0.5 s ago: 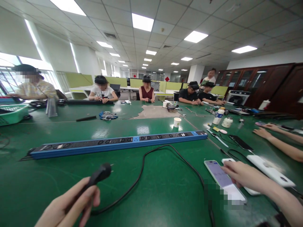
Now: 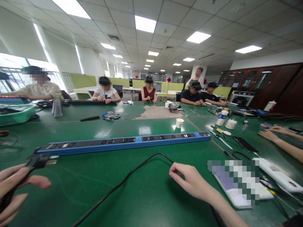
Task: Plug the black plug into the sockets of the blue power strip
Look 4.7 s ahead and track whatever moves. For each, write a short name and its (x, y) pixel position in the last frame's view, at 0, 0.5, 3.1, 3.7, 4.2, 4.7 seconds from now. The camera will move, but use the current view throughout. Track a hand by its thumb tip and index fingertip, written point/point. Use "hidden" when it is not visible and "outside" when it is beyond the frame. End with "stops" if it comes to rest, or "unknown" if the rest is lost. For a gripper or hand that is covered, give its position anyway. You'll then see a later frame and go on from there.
black plug with cable: hidden (66, 140) (78, 131) (86, 132) (94, 148) (80, 136)
right hand: (173, 172)/(172, 176) (164, 141)/(162, 135) (166, 138)/(164, 134) stops

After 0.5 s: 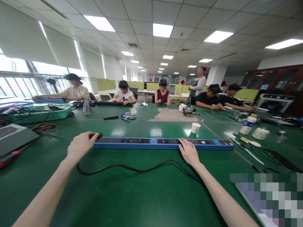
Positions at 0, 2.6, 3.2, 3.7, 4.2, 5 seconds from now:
black plug with cable: (96, 136) (105, 128) (112, 131) (117, 146) (107, 133) hidden
left hand: (101, 133)/(94, 136) (108, 127)/(105, 127) (112, 133)/(114, 127) (116, 143)/(118, 140) (108, 135)/(112, 131) unknown

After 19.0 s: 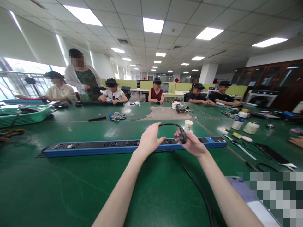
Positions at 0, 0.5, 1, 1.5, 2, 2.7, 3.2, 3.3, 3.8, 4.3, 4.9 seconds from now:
black plug with cable: (182, 137) (178, 138) (178, 137) (176, 136) (176, 137) (176, 137) (176, 137) (175, 137) (174, 137) (174, 137) (178, 133)
left hand: (164, 137)/(162, 126) (154, 141)/(155, 136) (152, 140)/(153, 139) (155, 139)/(152, 141) (152, 139)/(153, 138) (149, 140)/(151, 141) stops
right hand: (186, 133)/(179, 134) (176, 136)/(178, 137) (174, 133)/(177, 136) (174, 133)/(176, 136) unknown

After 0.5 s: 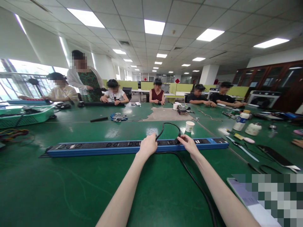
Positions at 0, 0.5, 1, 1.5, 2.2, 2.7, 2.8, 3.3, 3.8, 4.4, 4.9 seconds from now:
black plug with cable: (180, 139) (179, 138) (178, 137) (178, 138) (178, 139) (177, 138) (177, 138) (176, 138) (176, 139) (180, 134) (200, 135)
left hand: (156, 142)/(157, 137) (154, 141)/(155, 140) (157, 140)/(154, 142) (154, 140)/(154, 139) (152, 141)/(153, 142) (152, 141)/(152, 142) (151, 141)/(152, 142) (151, 141)/(152, 142) (151, 141)/(152, 142) (153, 141)/(153, 142) (155, 147)/(157, 144)

